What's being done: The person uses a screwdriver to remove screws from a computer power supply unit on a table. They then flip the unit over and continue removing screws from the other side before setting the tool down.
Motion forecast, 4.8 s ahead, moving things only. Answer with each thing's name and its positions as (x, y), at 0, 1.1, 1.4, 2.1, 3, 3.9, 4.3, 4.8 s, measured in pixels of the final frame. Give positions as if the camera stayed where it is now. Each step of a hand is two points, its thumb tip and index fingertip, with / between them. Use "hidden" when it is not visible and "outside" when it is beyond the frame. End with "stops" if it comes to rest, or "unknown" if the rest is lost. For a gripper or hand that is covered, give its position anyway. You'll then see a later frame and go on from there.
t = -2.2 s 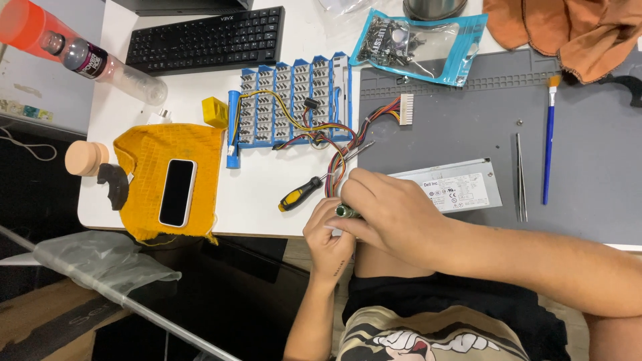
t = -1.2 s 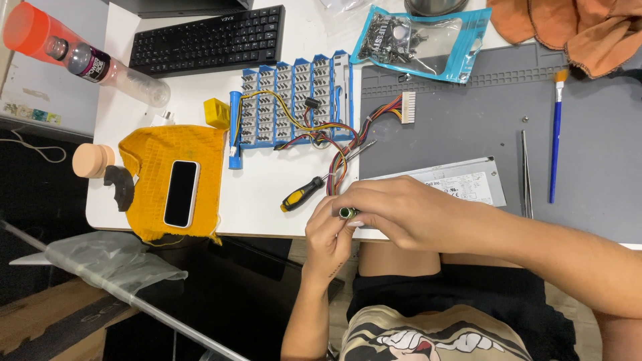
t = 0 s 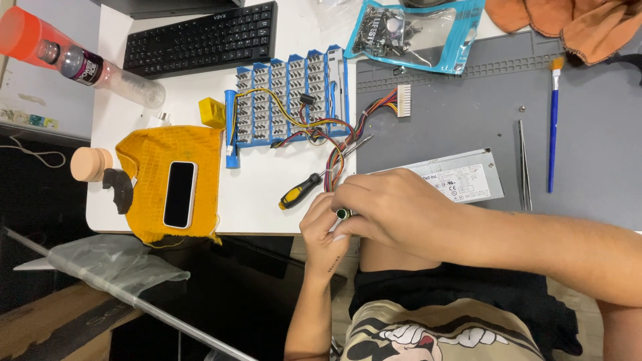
gray metal power supply unit with cables: (431, 185) (428, 185) (430, 184) (409, 188) (368, 192) (342, 191) (353, 192) (388, 190)
green precision screwdriver: (343, 215) (342, 220) (340, 215) hidden hidden (381, 205) (360, 207) (525, 144)
left hand: (345, 209)/(356, 210) (349, 212)/(360, 213) (345, 214)/(354, 214) (361, 210)/(350, 169) (357, 225)/(335, 176) (340, 222)/(323, 176) (343, 221)/(331, 175) (399, 210)/(362, 164)
right hand: (337, 228)/(343, 208) (348, 226)/(335, 213) (342, 222)/(326, 218) (381, 230)/(406, 231) (386, 211)/(392, 206) (396, 214)/(406, 215) (371, 208)/(389, 220) (511, 157)/(517, 154)

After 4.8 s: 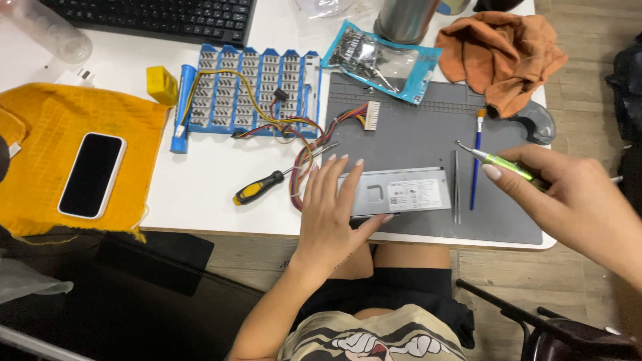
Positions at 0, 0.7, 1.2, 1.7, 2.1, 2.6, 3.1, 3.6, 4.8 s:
gray metal power supply unit with cables: (381, 193) (433, 196) (438, 233) (436, 235) (425, 243) (415, 230) (404, 229) (399, 227) (417, 224)
green precision screwdriver: (502, 164) (488, 154) (462, 136) (472, 137) (491, 158) (483, 254) (496, 250) (509, 242) (515, 254)
small silver screw: (461, 143) (461, 143) hidden hidden hidden hidden (461, 230) hidden (458, 239)
left hand: (388, 214)/(361, 164) (465, 230)/(472, 157) (473, 272)/(457, 204) (479, 276)/(452, 213) (461, 286)/(434, 219) (461, 254)/(448, 211) (461, 273)/(453, 204) (460, 250)/(449, 207) (477, 253)/(457, 207)
right hand: (493, 174)/(490, 173) (481, 159)/(484, 154) (455, 144)/(462, 137) (459, 145)/(469, 133) (470, 165)/(468, 162) (463, 246)/(461, 234) (463, 232)/(466, 227) (472, 239)/(484, 215) (513, 265)/(514, 248)

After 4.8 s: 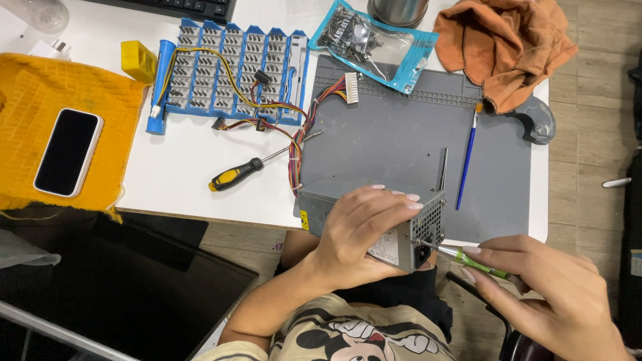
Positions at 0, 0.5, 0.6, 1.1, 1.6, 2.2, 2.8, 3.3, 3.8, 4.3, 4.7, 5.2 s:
gray metal power supply unit with cables: (373, 225) (374, 225) (375, 225) (360, 220) (358, 219) (352, 221) (354, 222) (356, 220) (351, 219) (367, 217) stops
green precision screwdriver: (473, 263) (467, 259) (466, 259) (483, 266) (475, 259) (467, 260) (470, 264) (476, 270) (467, 270) (480, 281) stops
small silver screw: (419, 242) (424, 243) (424, 244) (427, 246) (435, 245) (430, 247) (437, 252) (445, 258) (436, 258) (452, 267) (440, 262) (444, 265)
left hand: (433, 259)/(414, 210) (435, 261)/(420, 211) (435, 265)/(420, 212) (406, 277)/(419, 213) (409, 280)/(420, 214) (413, 280)/(416, 217) (398, 281)/(424, 221) (405, 252)/(427, 229) (384, 286)/(426, 227) (420, 242)/(440, 234) (410, 263)/(438, 230) (413, 257)/(437, 228)
right hand: (470, 274)/(474, 257) (494, 286)/(471, 253) (493, 287)/(472, 254) (483, 280)/(486, 262) (486, 268)/(467, 276) (474, 272)/(480, 247) (468, 274)/(506, 266) (478, 270)/(510, 306) (482, 285)/(486, 255) (478, 273)/(486, 317) (482, 290)/(486, 270) (483, 288)/(486, 287)

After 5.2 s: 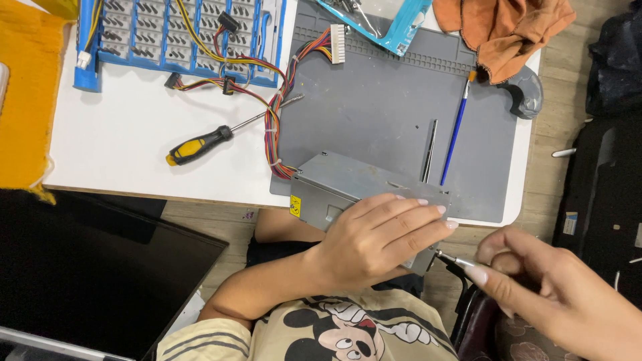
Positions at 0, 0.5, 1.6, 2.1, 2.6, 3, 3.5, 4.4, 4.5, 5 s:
gray metal power supply unit with cables: (368, 207) (369, 209) (390, 211) (394, 212) (395, 211) (401, 214) (400, 212) (406, 212) stops
green precision screwdriver: (471, 268) (475, 273) (476, 281) (477, 286) (466, 276) (467, 285) (457, 278) (470, 285) (475, 286) (472, 281)
small silver screw: (437, 253) (436, 253) (426, 258) (421, 256) (428, 259) (423, 260) (422, 258) stops
left hand: (424, 260)/(449, 224) (421, 277)/(447, 227) (434, 283)/(448, 230) (440, 284)/(452, 227) (444, 283)/(454, 234) (447, 287)/(455, 235) (445, 281)/(458, 234) (456, 274)/(460, 230) (457, 276)/(463, 229) (457, 269)/(462, 228)
right hand: (477, 278)/(479, 276) (472, 278)/(492, 263) (490, 301)/(491, 284) (460, 295)/(458, 304) (476, 296)/(483, 277) (481, 303)/(480, 291) (467, 280)/(486, 319) (452, 300)/(463, 283) (473, 300)/(477, 286) (460, 290)/(461, 278)

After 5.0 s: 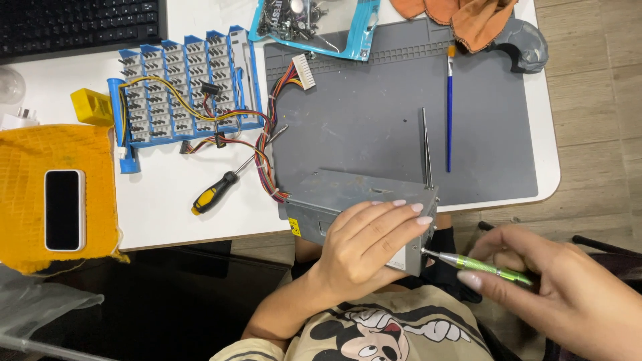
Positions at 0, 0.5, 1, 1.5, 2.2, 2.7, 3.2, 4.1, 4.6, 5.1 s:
gray metal power supply unit with cables: (361, 217) (363, 216) (368, 217) (374, 213) (377, 211) (385, 209) (386, 209) (384, 227) (353, 228) (365, 224)
green precision screwdriver: (483, 269) (472, 263) (466, 264) (468, 251) (471, 247) (470, 243) (475, 245) (486, 226) (483, 132) (483, 139)
left hand: (417, 265)/(424, 221) (415, 274)/(425, 220) (428, 269)/(427, 221) (441, 260)/(436, 214) (439, 246)/(447, 212) (455, 251)/(455, 211) (436, 222)/(461, 212) (469, 277)/(458, 213) (391, 263)/(321, 194) (427, 264)/(362, 238)
right hand: (470, 281)/(473, 267) (491, 277)/(479, 259) (464, 283)/(494, 258) (481, 257)/(510, 277) (477, 256)/(510, 265) (476, 250)/(509, 259) (478, 248)/(510, 261) (486, 238)/(514, 243) (475, 137)/(500, 148) (399, 270)/(434, 152)

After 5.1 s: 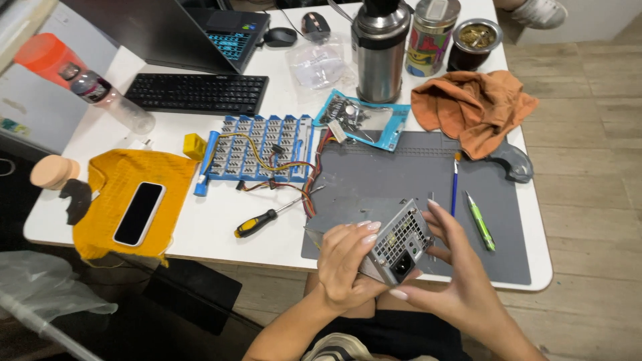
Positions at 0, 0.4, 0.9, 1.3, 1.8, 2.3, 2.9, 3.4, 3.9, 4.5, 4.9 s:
gray metal power supply unit with cables: (373, 243) (385, 251) (387, 265) (392, 276) (396, 278) (410, 285) (422, 279) (402, 268) (387, 248) (385, 237) (411, 253)
left hand: (414, 277)/(369, 238) (417, 299)/(411, 272) (355, 280)/(332, 237) (336, 272)/(336, 290) (393, 297)/(402, 285) (403, 323)/(415, 299) (401, 300)/(416, 233) (389, 248)/(402, 234) (357, 239)/(348, 214) (394, 254)/(392, 244) (363, 246)/(352, 229)
right hand: (394, 292)/(430, 206) (412, 298)/(437, 231) (418, 320)/(443, 255) (421, 330)/(447, 274) (467, 357)/(494, 276) outside/(627, 263) (433, 327)/(478, 275) (430, 295)/(451, 248) (454, 284)/(444, 254) (454, 261)/(417, 253) (452, 273)/(419, 254)

